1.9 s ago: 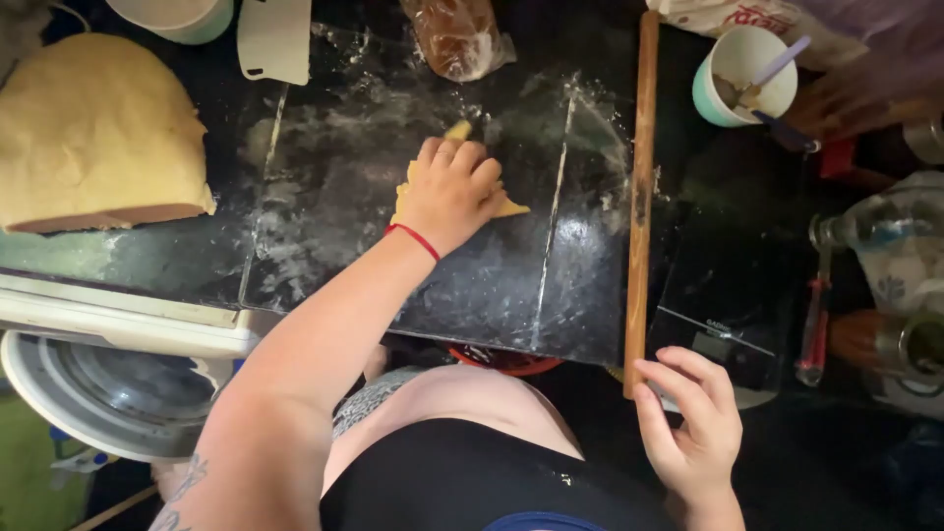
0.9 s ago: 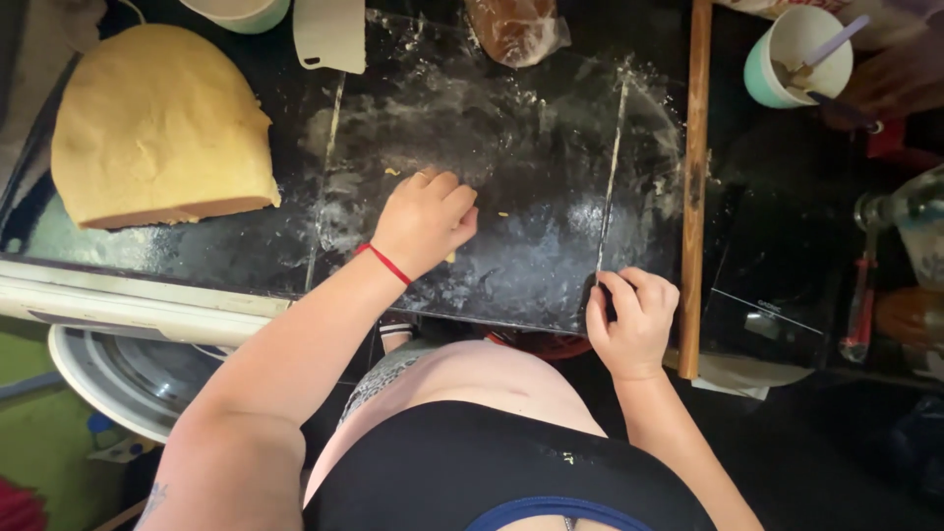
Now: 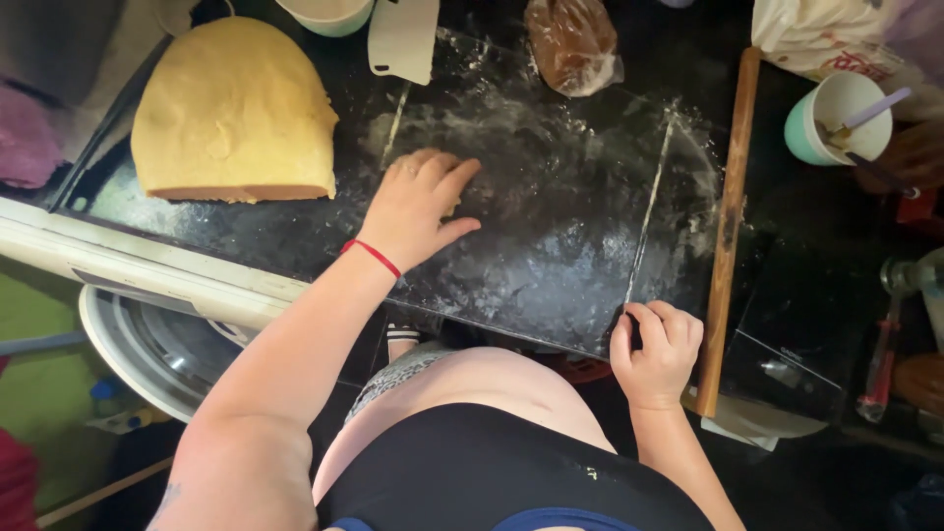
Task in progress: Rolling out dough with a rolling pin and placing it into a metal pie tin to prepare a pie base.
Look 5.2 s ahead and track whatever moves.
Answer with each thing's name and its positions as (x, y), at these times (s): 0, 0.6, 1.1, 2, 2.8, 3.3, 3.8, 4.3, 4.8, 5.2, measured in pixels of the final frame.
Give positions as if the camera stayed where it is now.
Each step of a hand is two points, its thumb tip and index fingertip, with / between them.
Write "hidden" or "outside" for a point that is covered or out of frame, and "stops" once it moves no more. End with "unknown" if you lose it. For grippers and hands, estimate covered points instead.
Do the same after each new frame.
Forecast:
small lump of dough scraps: (447, 201) (368, 168) (208, 135) (243, 129) (287, 74) (406, 211) (217, 128) (144, 90) (208, 129) (287, 88)
white plastic dough scraper: (403, 38) (403, 38) (403, 38) (403, 38) (490, 92) (576, 159) stops
teal paper cup of flour: (327, 13) (327, 13) (327, 13) (327, 13) (327, 13) (327, 13) (347, 4) (530, 127) (556, 152) (599, 199)
left hand: (486, 225)/(474, 165) (416, 162)/(379, 169) (228, 129)/(213, 97) (253, 128)/(256, 127) (312, 81)/(294, 38) (424, 222)/(420, 197) (265, 146)/(215, 103) (155, 88)/(145, 64) (228, 126)/(229, 106) (303, 90)/(317, 78)
right hand: (626, 316)/(629, 308) (629, 317)/(627, 311) (625, 312)/(624, 307) (565, 232)/(564, 226) (476, 140)/(495, 119) (490, 122)/(493, 86) (373, 57)/(375, 27) (544, 179)/(562, 143) (566, 202)/(589, 183) (596, 230)/(631, 224)

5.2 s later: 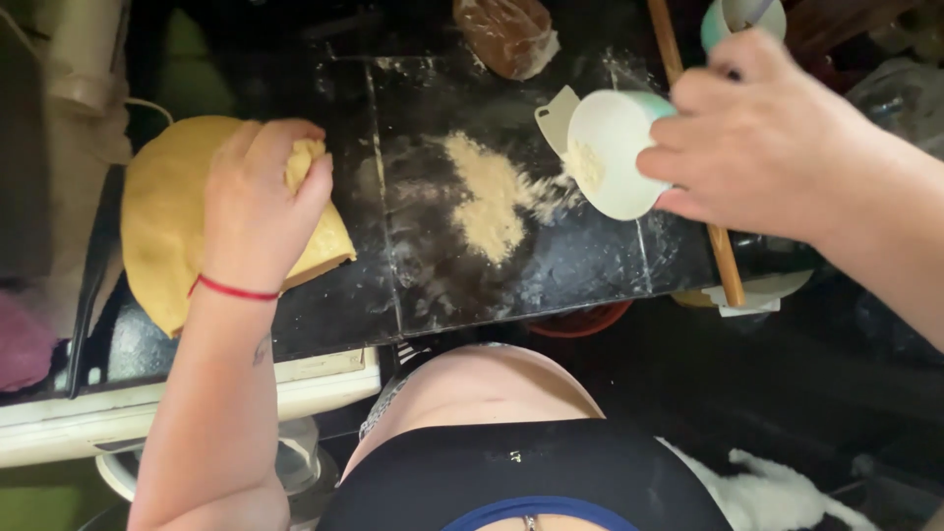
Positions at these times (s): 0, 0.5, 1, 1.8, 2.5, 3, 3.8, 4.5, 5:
small lump of dough scraps: (299, 162) (332, 53) (312, 83) stops
white plastic dough scraper: (558, 121) (558, 121) (593, 103) (761, 147) (822, 188) (828, 203) (688, 198) (702, 219) (689, 217)
teal paper cup of flour: (622, 152) (632, 54) (626, 17) stops
left hand: (314, 158)/(321, 142) (352, 66)/(316, 46) (494, 168)/(459, 108) (656, 207)/(640, 147) (635, 165)/(599, 110) (533, 236)/(521, 188) (451, 172)/(448, 162) (527, 183)/(497, 118) (510, 181)/(513, 155)
right hand: (650, 179)/(683, 162) (653, 88)/(656, 83) (566, 137)/(585, 75) (749, 180)/(754, 129) (808, 216)/(818, 175) (816, 227)/(824, 190) (698, 195)/(696, 172) (715, 234)/(717, 213) (700, 226)/(701, 207)

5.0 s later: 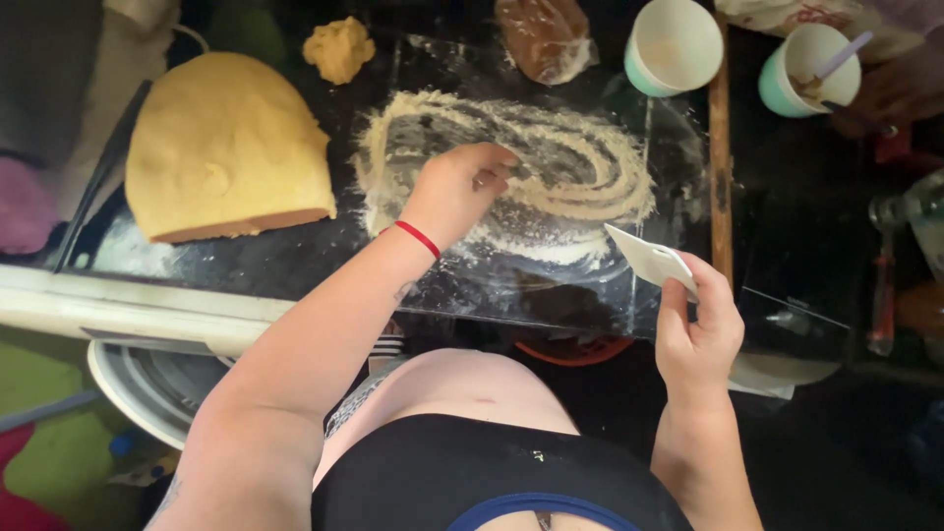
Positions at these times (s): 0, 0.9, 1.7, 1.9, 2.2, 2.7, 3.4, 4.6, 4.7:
white plastic dough scraper: (651, 260) (284, 130) (253, 133) (246, 143) (260, 142) (122, 137) (144, 149) (112, 156) (112, 161)
left hand: (503, 186)/(512, 161) (228, 159)/(224, 169) (234, 83)/(235, 26) (233, 102)/(229, 42) (243, 92)/(225, 22) unknown
right hand: (677, 277)/(681, 257) (320, 126)/(296, 109) (301, 143)/(277, 147) (290, 154)/(267, 155) (303, 146)/(290, 150) (135, 111)/(139, 122) (184, 134)/(186, 144) (146, 133)/(157, 150) (139, 139)/(150, 149)

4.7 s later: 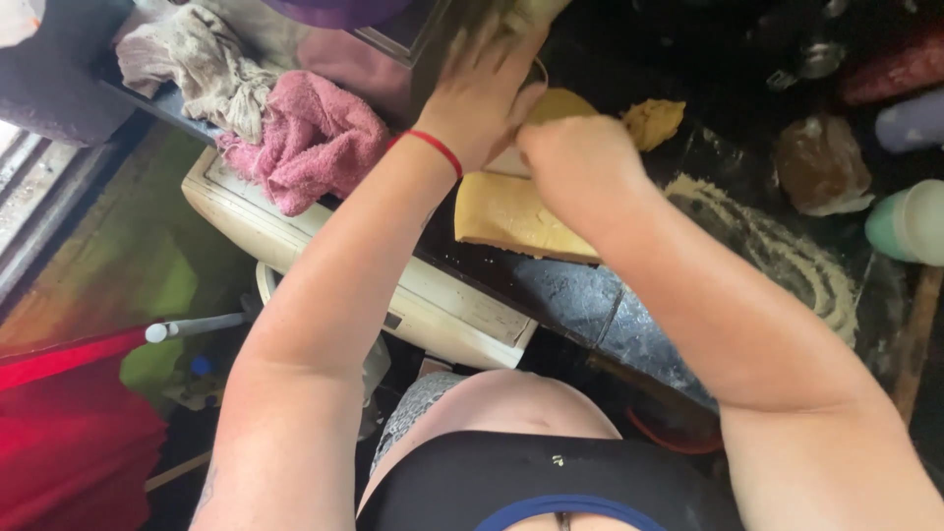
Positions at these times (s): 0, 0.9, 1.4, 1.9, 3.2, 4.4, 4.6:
white plastic dough scraper: (509, 159) (585, 198) (554, 200) (549, 208) (579, 101) (564, 116) (564, 116)
rectangular block of dough: (561, 226) (561, 226) (561, 226) (561, 226) (561, 226) (619, 241) (732, 256)
left hand: (541, 83)/(545, 21) (651, 102)/(653, 40) (619, 135)/(632, 94) (595, 148)/(639, 101) (578, 218)/(554, 155) (613, 272)/(651, 216) (764, 285)/(750, 251)
right hand: (550, 153)/(545, 162) (610, 194)/(633, 199) (564, 226)/(586, 181) (560, 228)/(576, 225) (625, 118)/(643, 129) (861, 495)/(856, 485) (880, 500)/(878, 490)

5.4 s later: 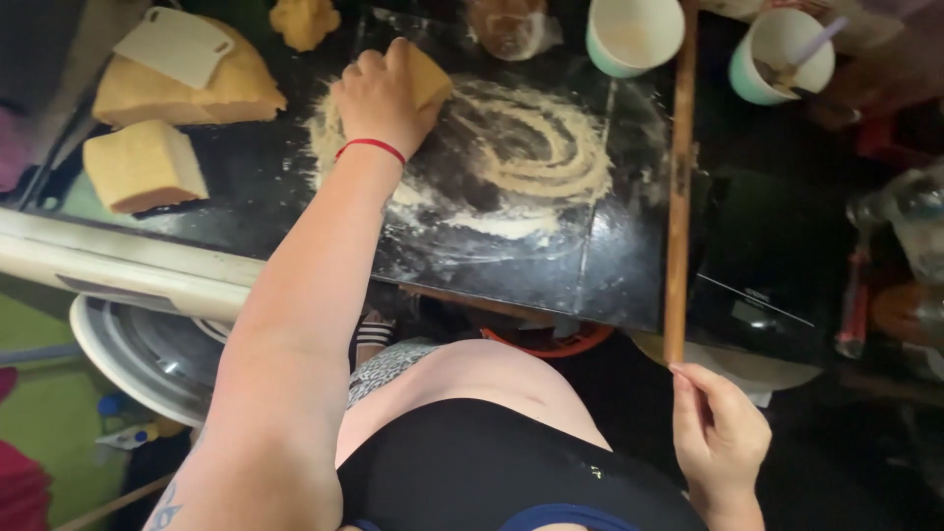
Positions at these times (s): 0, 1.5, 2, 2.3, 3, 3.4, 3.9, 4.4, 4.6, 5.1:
wooden rolling pin: (680, 177) (680, 177) (680, 177) (680, 177) (670, 154) (675, 168) (775, 209) (449, 184) (428, 184) (452, 184)
rectangular block of dough: (416, 81) (546, 146) (612, 173) (531, 199) (439, 162) (331, 155) (493, 160) (476, 177) stops
left hand: (440, 104)/(402, 53) (554, 147)/(535, 125) (641, 202)/(635, 131) (531, 232)/(557, 173) (445, 186)/(438, 89) (352, 169)/(324, 82) (502, 197)/(511, 91) (389, 82)/(380, 25) (408, 112)/(407, 95) (422, 91)/(422, 53)
right hand: (681, 377)/(679, 366) (678, 380)/(674, 368) (670, 393)/(667, 383) (660, 352)/(653, 342) (640, 293)/(671, 269) (637, 317)/(662, 298) (660, 345)/(691, 332) (568, 273)/(589, 272) (547, 249)/(571, 253) (569, 193)/(585, 185)

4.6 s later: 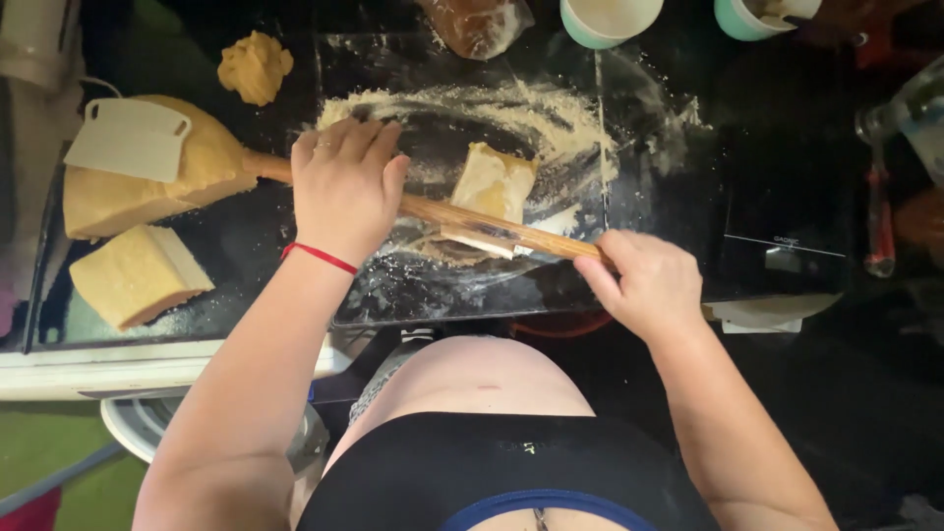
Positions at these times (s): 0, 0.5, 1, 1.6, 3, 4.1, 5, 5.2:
wooden rolling pin: (435, 211) (457, 198) (468, 208) (721, 182) (518, 208) (486, 207) (474, 146) (474, 181)
rectangular block of dough: (490, 198) (490, 198) (490, 198) (498, 204) (474, 187) stops
left hand: (407, 156)/(398, 134) (414, 127)/(401, 83) (422, 141)/(410, 94) (474, 282)/(547, 198) (402, 175)/(371, 115) (388, 165)/(369, 115) (384, 30)/(345, 13) (388, 91)/(351, 51)
right hand: (580, 257)/(603, 253) (592, 197)/(601, 179) (580, 215)/(604, 193) (741, 309)/(758, 314) (625, 231)/(658, 217) (596, 174)/(601, 165) (599, 88)/(613, 92) (581, 135)/(601, 129)

